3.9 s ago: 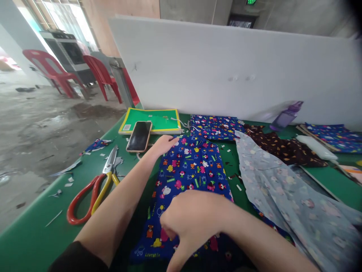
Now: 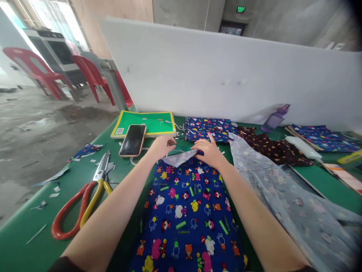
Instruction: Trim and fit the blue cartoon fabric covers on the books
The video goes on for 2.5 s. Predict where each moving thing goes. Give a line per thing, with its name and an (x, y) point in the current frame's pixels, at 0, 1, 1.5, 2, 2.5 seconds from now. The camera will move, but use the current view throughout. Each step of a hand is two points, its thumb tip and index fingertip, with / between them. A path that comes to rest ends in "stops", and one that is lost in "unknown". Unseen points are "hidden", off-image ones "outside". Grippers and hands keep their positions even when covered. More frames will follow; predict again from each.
right hand: (196, 154)/(191, 151) (207, 139)/(202, 136) (202, 146)/(199, 145) (211, 148)/(204, 144) (208, 148)/(201, 145)

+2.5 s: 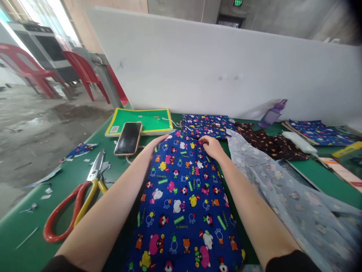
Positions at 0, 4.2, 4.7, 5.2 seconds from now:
blue cartoon-print fabric piece: (187, 193) hidden (235, 199) (192, 195)
left hand: (171, 136)/(176, 141) (181, 152)/(186, 147) (174, 141)/(175, 142) unknown

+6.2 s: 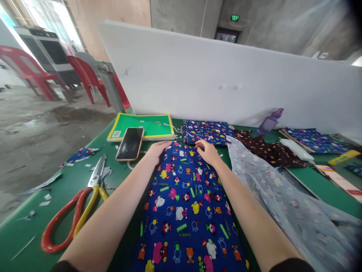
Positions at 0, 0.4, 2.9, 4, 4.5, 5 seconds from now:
blue cartoon-print fabric piece: (188, 198) (187, 199) (218, 204) (191, 201) stops
left hand: (175, 142)/(174, 144) (173, 138)/(177, 148) (179, 136)/(190, 146) (171, 147)/(168, 152) (169, 145)/(168, 152) (169, 150)/(167, 154)
right hand: (199, 148)/(195, 145) (198, 148)/(195, 148) (194, 146)/(194, 145) (189, 148)/(189, 151) (176, 148)/(177, 152) (189, 142)/(188, 141)

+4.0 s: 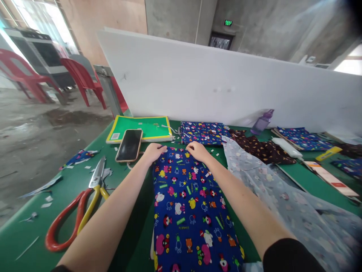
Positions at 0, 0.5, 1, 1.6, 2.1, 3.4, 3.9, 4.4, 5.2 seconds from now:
blue cartoon-print fabric piece: (189, 198) (189, 198) (190, 198) (189, 200) (193, 198) (193, 200) (191, 196) (188, 197) (197, 204)
left hand: (170, 147)/(167, 152) (168, 146)/(167, 153) (168, 150)/(166, 154) (166, 150)/(165, 152) (167, 149)/(167, 151) (167, 147)/(166, 150) (169, 142)/(169, 145) (170, 141)/(171, 146) (181, 215)/(180, 208)
right hand: (187, 148)/(187, 151) (175, 149)/(175, 152) (187, 142)/(186, 142) (203, 148)/(206, 155) (205, 147)/(205, 147) (177, 175)/(177, 157) (180, 147)/(178, 142) (179, 142)/(179, 148) (181, 141)/(182, 148)

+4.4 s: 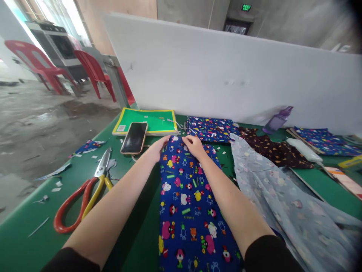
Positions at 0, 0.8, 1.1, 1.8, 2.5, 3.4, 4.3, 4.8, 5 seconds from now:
blue cartoon-print fabric piece: (190, 195) (198, 204) (198, 203) (187, 202) (185, 200) (190, 193) (190, 193) (189, 195) (188, 196)
left hand: (174, 136)/(175, 141) (180, 215)/(181, 207) (181, 204)/(183, 191) (164, 234)/(172, 226) (180, 145)/(175, 137) unknown
right hand: (183, 138)/(184, 144) (186, 137)/(187, 144) (185, 137)/(187, 144) (184, 138)/(186, 145) (182, 139)/(184, 146) (198, 141)/(196, 142) (202, 143)/(199, 145) (198, 144)/(198, 147) (199, 144)/(198, 147)

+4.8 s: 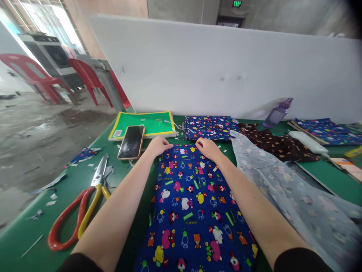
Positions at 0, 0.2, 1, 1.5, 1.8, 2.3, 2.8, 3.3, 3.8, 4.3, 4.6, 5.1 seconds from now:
blue cartoon-print fabric piece: (191, 198) (191, 198) (191, 199) (191, 199) (192, 176) (191, 191) (189, 178) (187, 202) (189, 199) (194, 199) stops
left hand: (174, 146)/(169, 149) (174, 147)/(169, 149) (172, 146)/(167, 148) (172, 147)/(167, 148) (172, 146)/(167, 147) (173, 146)/(168, 147) (172, 146)/(168, 147) (172, 146)/(168, 147) (170, 145)/(167, 146) (173, 146)/(168, 147) (174, 144)/(170, 146) (174, 140)/(172, 141)
right hand: (198, 144)/(198, 147) (198, 144)/(198, 147) (198, 144)/(198, 147) (192, 160)/(193, 149) (154, 237)/(177, 218) (160, 232)/(157, 236) (147, 240)/(148, 213) (208, 144)/(216, 155) (209, 150)/(215, 150) (214, 148)/(219, 149) (211, 138)/(205, 136) (202, 147)/(197, 143)

